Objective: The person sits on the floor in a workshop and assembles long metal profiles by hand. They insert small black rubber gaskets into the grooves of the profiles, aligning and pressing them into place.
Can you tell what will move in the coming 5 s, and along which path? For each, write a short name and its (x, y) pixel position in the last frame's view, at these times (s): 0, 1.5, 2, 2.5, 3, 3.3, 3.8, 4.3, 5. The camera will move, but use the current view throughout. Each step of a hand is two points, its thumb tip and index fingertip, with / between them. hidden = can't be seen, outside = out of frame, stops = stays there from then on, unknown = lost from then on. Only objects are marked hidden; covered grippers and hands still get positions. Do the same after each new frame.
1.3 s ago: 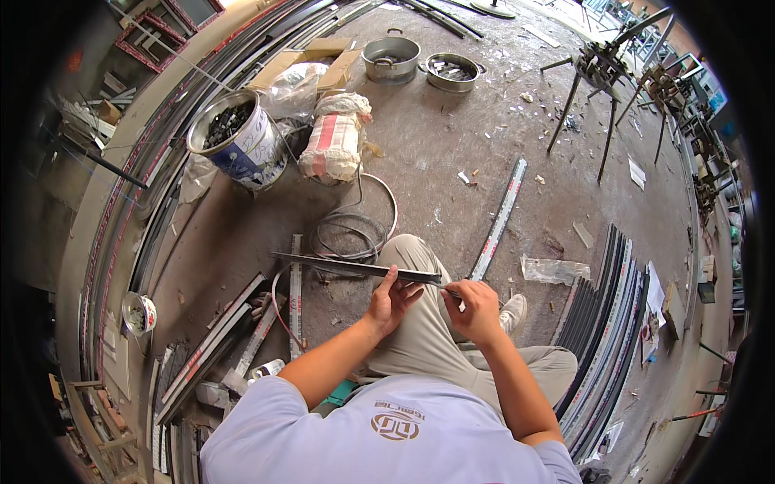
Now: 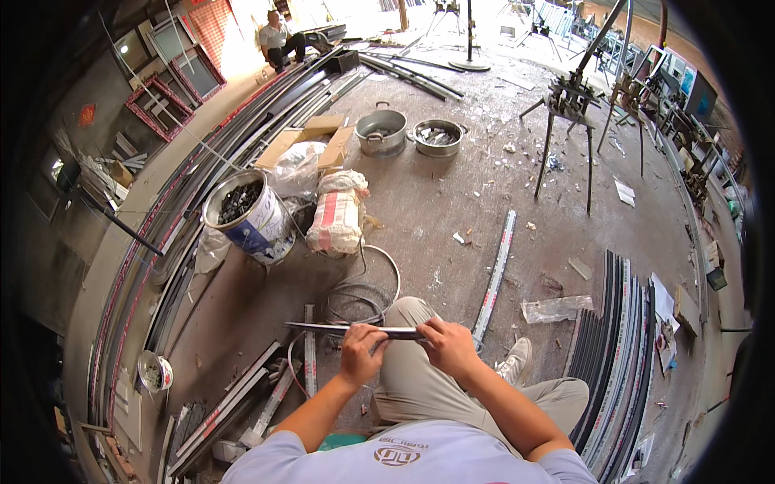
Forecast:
dark metal profile with white printed film: (369, 332) (379, 326) (375, 315) (424, 339) (418, 338) (417, 339) (417, 341) (415, 342) (424, 347)
thin dark gasket strip: hidden hidden (527, 321) hidden hidden hidden hidden hidden (549, 318)
left hand: (387, 342)/(384, 337) (330, 330)/(331, 327) (363, 324)/(364, 322) (424, 344)/(424, 341) (412, 345)/(418, 343) (414, 348)/(423, 345) (417, 351)/(424, 347) (417, 356)/(423, 353) (431, 354)/(437, 333)
right hand: (422, 343)/(419, 331) (432, 332)/(425, 317) (536, 329)/(543, 304) (475, 348)/(474, 338) (480, 349)/(477, 337) (478, 350)/(476, 337) (480, 349)/(476, 337) (482, 349)/(476, 336) (464, 350)/(460, 336)

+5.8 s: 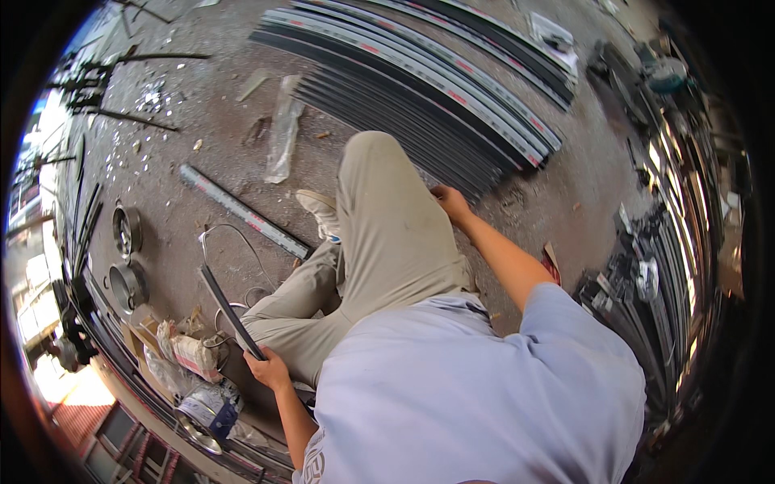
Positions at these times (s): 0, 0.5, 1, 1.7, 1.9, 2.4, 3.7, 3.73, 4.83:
thin dark gasket strip: (230, 226) (251, 225) (242, 221) (241, 222) (243, 229) (252, 254) (233, 255) (234, 255) (238, 261)
dark-handled scissors: hidden hidden hidden hidden hidden hidden (280, 275) (280, 275) (250, 285)
left hand: (260, 346)/(248, 347) (257, 349)/(245, 349) (261, 349)/(245, 351) (271, 342)/(252, 345) (270, 337)/(247, 338) (263, 318)/(240, 313) (266, 324)/(268, 326) (263, 325)/(265, 326) (265, 332)/(267, 337)
right hand: (427, 197)/(429, 191) (417, 231)/(417, 229) (419, 239)/(420, 238) (437, 228)/(439, 226) (444, 220)/(445, 216) (484, 160)/(484, 160) (295, 287)/(285, 268) (292, 285)/(282, 266) (250, 300)/(251, 275)

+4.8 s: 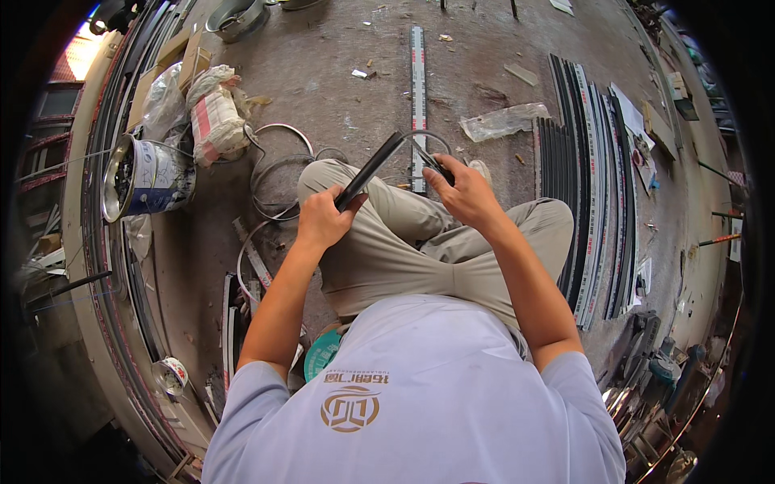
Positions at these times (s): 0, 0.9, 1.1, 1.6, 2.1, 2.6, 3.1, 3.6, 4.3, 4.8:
dark metal profile with white printed film: (332, 209) (339, 213) (340, 212) (342, 211) (339, 211) (340, 210) (336, 197) (336, 194) (337, 194) (343, 199)
thin dark gasket strip: (436, 137) (450, 154) (452, 158) (455, 163) (455, 159) (456, 154) (474, 152) (480, 142) stops
dark-handled scissors: (434, 163) (443, 182) (443, 187) (448, 188) (443, 186) (438, 175) (450, 195) (456, 187) (443, 197) hidden
right hand: (427, 172)/(435, 158) (433, 189)/(440, 175) (434, 193)/(438, 184) (438, 195)/(436, 188) (437, 188)/(438, 204) (430, 177)/(433, 191) (442, 200)/(439, 195) (452, 197)/(455, 193) (444, 208)/(448, 198) (441, 192)/(443, 185)

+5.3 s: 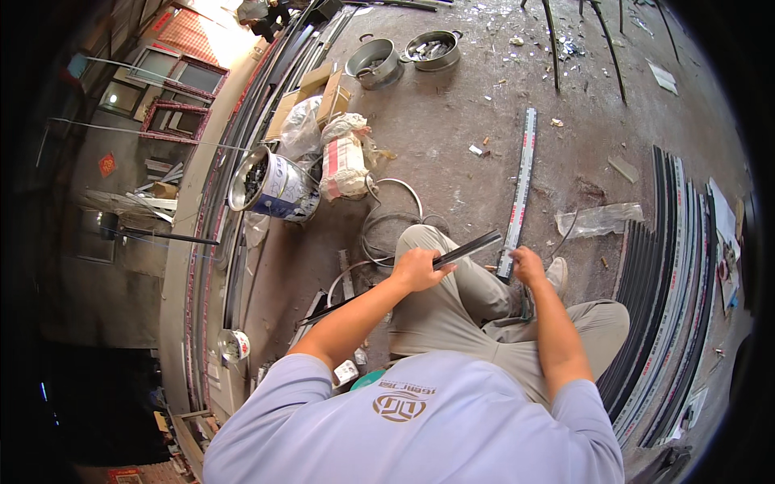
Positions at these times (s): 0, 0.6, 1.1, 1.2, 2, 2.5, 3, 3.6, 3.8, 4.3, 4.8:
thin dark gasket strip: (567, 230) (546, 260) (521, 291) (531, 288) (548, 266) (514, 269) (507, 273) (509, 277) (507, 275) (515, 279) (523, 279)
left hand: (455, 268)/(438, 264) (449, 297)/(443, 283) (446, 298)/(443, 281) (446, 294)/(442, 278) (443, 292)/(443, 280) (444, 294)/(440, 281) (442, 292)/(438, 282) (443, 295)/(441, 284) (446, 295)/(442, 284) (450, 295)/(446, 283) (452, 297)/(450, 284)
right hand: (517, 261)/(512, 255) (472, 287)/(460, 275) (514, 298)/(510, 294) (547, 301)/(543, 299) (573, 268)/(570, 254) (517, 275)/(515, 265) (510, 279)/(507, 270) (518, 281)/(521, 274) (509, 280)/(514, 275) (516, 284)/(518, 275) (524, 287)/(525, 278)

